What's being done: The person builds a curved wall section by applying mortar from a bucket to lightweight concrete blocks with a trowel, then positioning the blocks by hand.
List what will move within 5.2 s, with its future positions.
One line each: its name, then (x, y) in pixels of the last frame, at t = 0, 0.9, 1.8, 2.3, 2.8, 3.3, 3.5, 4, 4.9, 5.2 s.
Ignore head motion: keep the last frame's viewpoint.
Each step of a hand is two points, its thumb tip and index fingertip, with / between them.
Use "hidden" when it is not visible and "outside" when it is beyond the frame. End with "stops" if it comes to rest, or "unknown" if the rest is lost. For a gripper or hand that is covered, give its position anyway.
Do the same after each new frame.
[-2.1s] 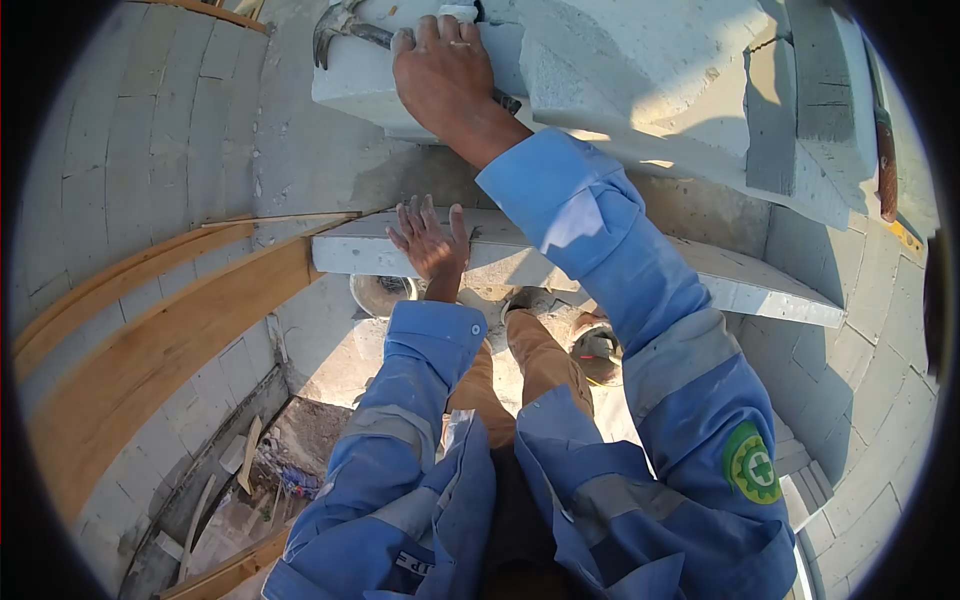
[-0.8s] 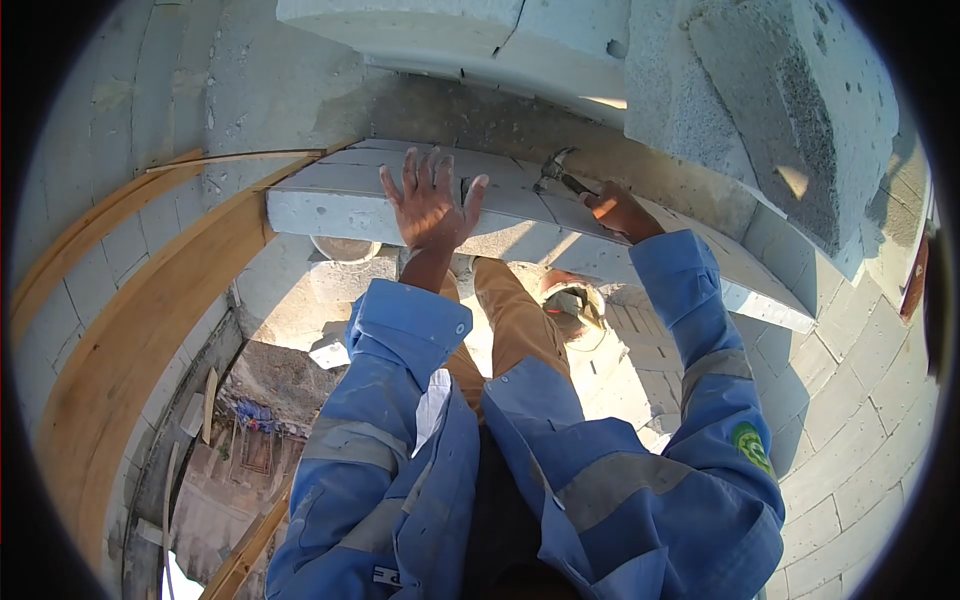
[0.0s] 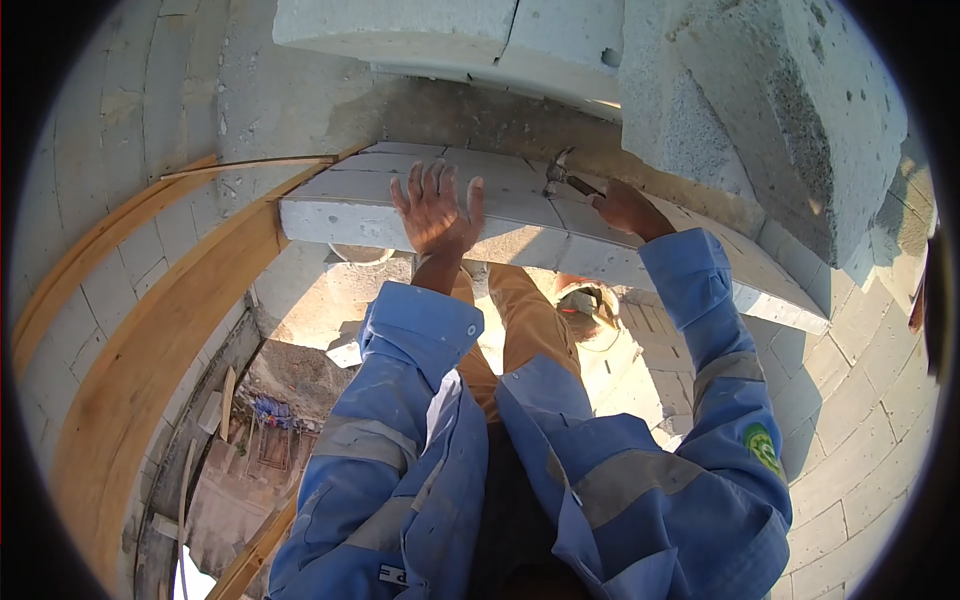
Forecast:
claw hammer with dark handle: (579, 184) (572, 281) hidden hidden hidden hidden hidden hidden hidden hidden
mortar trowel with pale handle: (588, 301) (588, 301) (588, 301) (588, 301) (588, 301) (588, 301) (588, 301) (560, 315) (503, 246) (510, 267)
left hand: (478, 185)/(452, 170) (475, 185)/(451, 168) (481, 187)/(460, 169) (353, 191)/(324, 172) (338, 181)/(310, 165) (467, 213)/(447, 167) (454, 207)/(434, 164) (447, 209)/(445, 174) (538, 258)/(564, 231) (538, 257)/(565, 236)
right hand: (591, 196)/(610, 201) (617, 320)/(626, 276) (500, 341)/(512, 324) (531, 363)/(531, 360) (607, 350)/(610, 341) (584, 353)/(582, 350) (602, 333)/(615, 339) (567, 321)/(560, 327) (502, 296)/(507, 292) (511, 322)/(516, 316)

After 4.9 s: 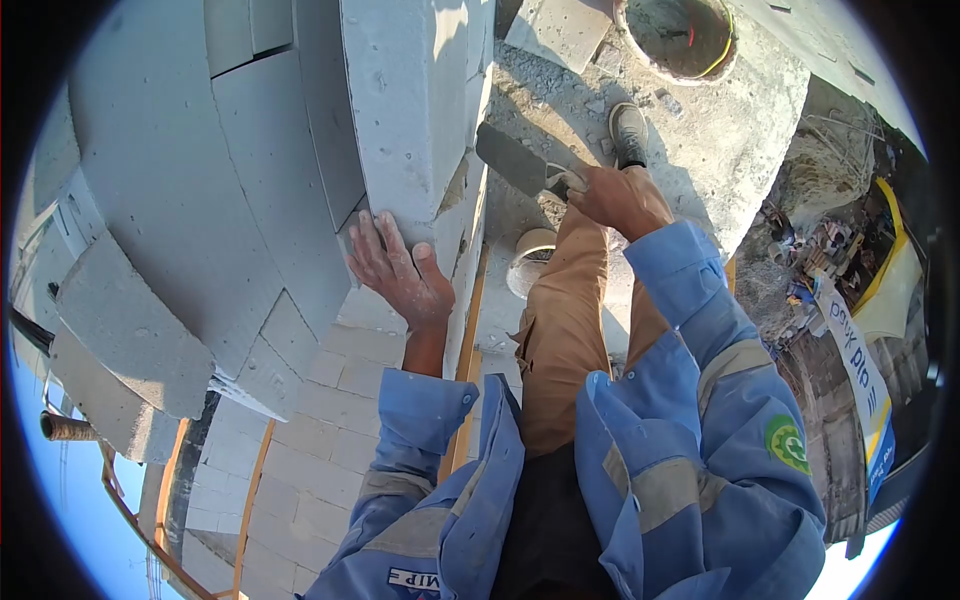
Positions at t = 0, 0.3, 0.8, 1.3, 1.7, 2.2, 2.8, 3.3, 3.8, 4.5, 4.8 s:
mortar trowel with pale handle: (528, 169) (519, 199) (529, 194) (529, 192) (516, 245) (495, 297) (475, 275) (479, 260) (517, 214) (503, 212) (482, 245)
left hand: (423, 246)/(382, 217) (420, 246)/(388, 214) (421, 244)/(386, 213) (423, 243)/(386, 213) (423, 242)/(385, 212) (424, 245)/(386, 213) (434, 269)/(396, 237) stops
right hand: (577, 200)/(583, 183) (575, 237)/(578, 216) (567, 238)/(574, 221) (577, 236)/(577, 217) (568, 283)/(568, 263) (554, 327)/(554, 309) (506, 325)/(512, 298) (510, 318)/(516, 302) (487, 263)/(496, 262) (489, 270)/(505, 258) (489, 294)/(499, 281)

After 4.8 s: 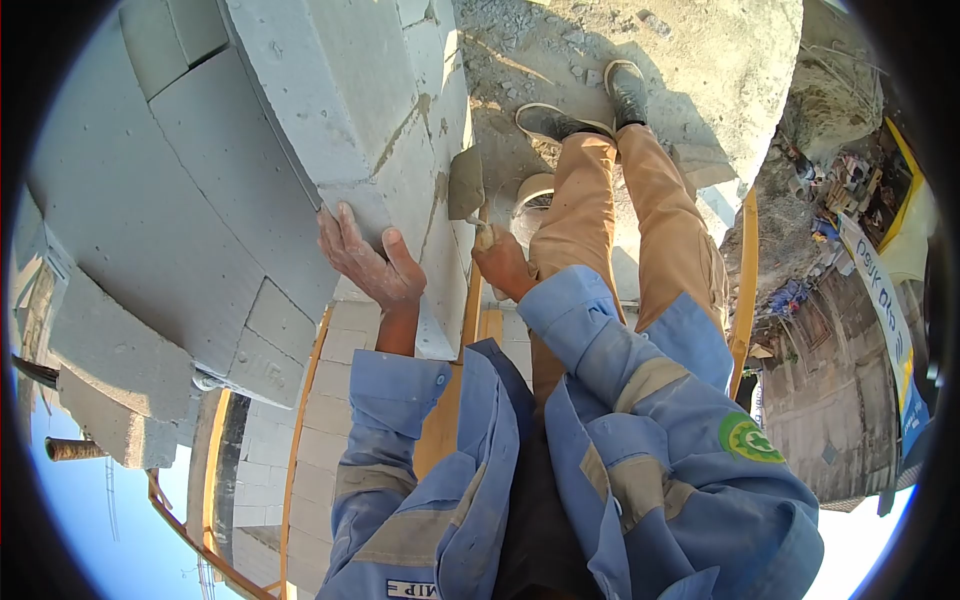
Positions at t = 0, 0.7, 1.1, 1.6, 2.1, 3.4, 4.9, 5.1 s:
mortar trowel with pale handle: (468, 196) (448, 180) (448, 168) (463, 197) (481, 150) outside outside outside
left hand: (389, 232)/(343, 206) (390, 234)/(343, 208) (390, 232)/(342, 207) (390, 234)/(342, 209) (390, 230)/(344, 207) (345, 18)/(238, 26) outside outside
right hand: (480, 248)/(490, 233) (475, 232)/(482, 209) (470, 229)/(480, 203) (471, 246)/(483, 235) (478, 198)/(490, 194) (664, 18)/(669, 18) outside outside

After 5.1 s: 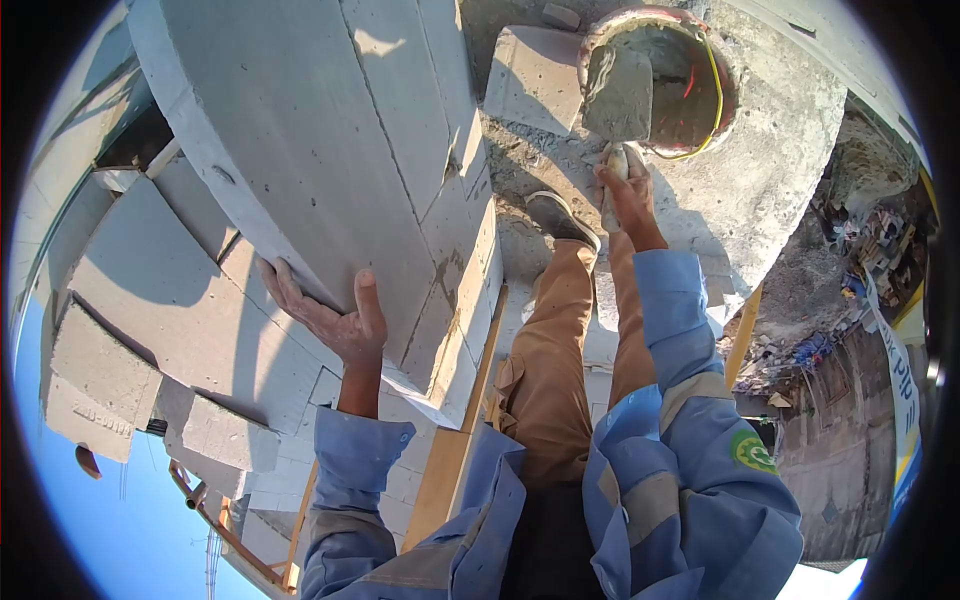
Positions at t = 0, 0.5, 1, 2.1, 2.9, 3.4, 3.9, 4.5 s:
mortar trowel with pale handle: (618, 112) (477, 196) (472, 235) (474, 211) (616, 158) (628, 124) stops
small concrete chip: hidden hidden hidden hidden hidden hidden (482, 176) (451, 170)
left hand: (366, 274)/(278, 264) (360, 282)/(279, 262) (356, 286)/(280, 264) (355, 287)/(280, 263) (355, 283)/(278, 264) (354, 290)/(289, 255) stops
right hand: (597, 169)/(598, 158) (494, 235)/(505, 225) (512, 268)/(517, 251) (516, 244)/(520, 228) (607, 194)/(602, 193) (596, 167)/(603, 152) (489, 172)/(496, 169) (452, 165)/(459, 166)

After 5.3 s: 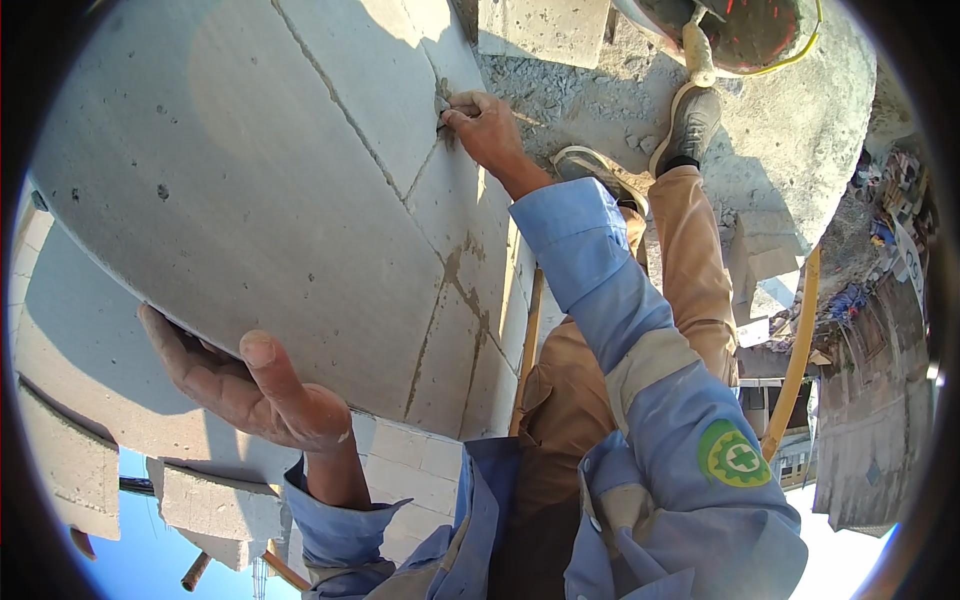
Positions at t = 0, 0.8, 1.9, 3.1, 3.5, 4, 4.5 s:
mortar trowel with pale handle: (699, 15) (702, 5) outside (646, 66) (467, 139) (465, 225) (462, 110)
left hand: (254, 351)/(156, 309) (257, 331)/(152, 314) (286, 324)/(149, 315) (279, 318)/(143, 320) (271, 317)/(150, 315) (261, 330)/(141, 332) (250, 344)/(146, 325)
right hand: (445, 115)/(452, 105) (676, 49)/(691, 44) (743, 28)/(744, 15) (733, 155)/(731, 106) (536, 225)/(546, 178) (536, 298)/(544, 243) (533, 162)/(545, 122)

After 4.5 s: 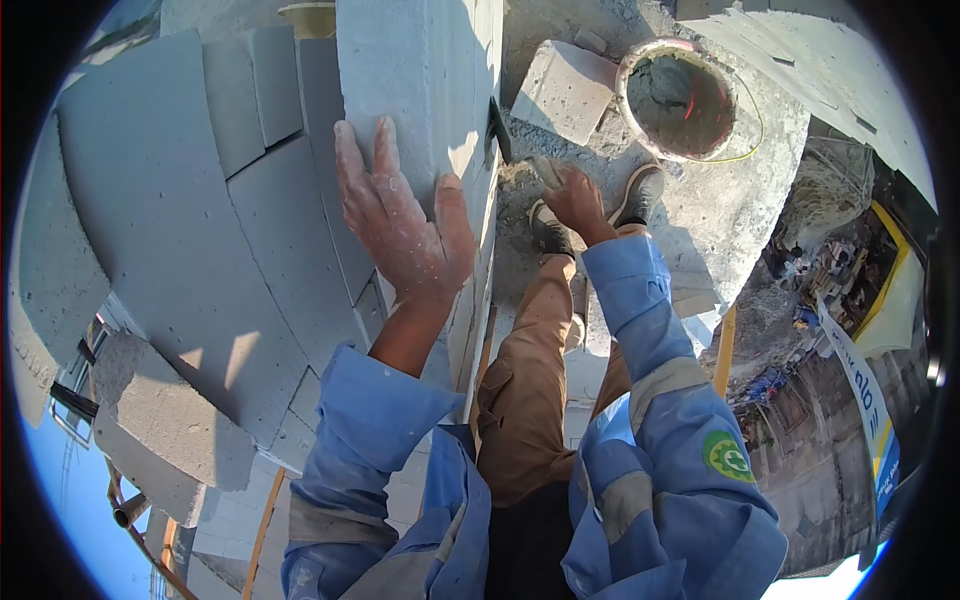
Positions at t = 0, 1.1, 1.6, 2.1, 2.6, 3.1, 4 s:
mortar trowel with pale handle: (507, 147) hidden (524, 157) (505, 173) (516, 182) (532, 202) (502, 154)
right hand: (547, 191)/(557, 170) (477, 174)/(478, 164) (568, 188)/(568, 171) (552, 210)/(552, 204) (552, 223)/(555, 216) (555, 254)/(563, 241) (511, 212)/(520, 200)

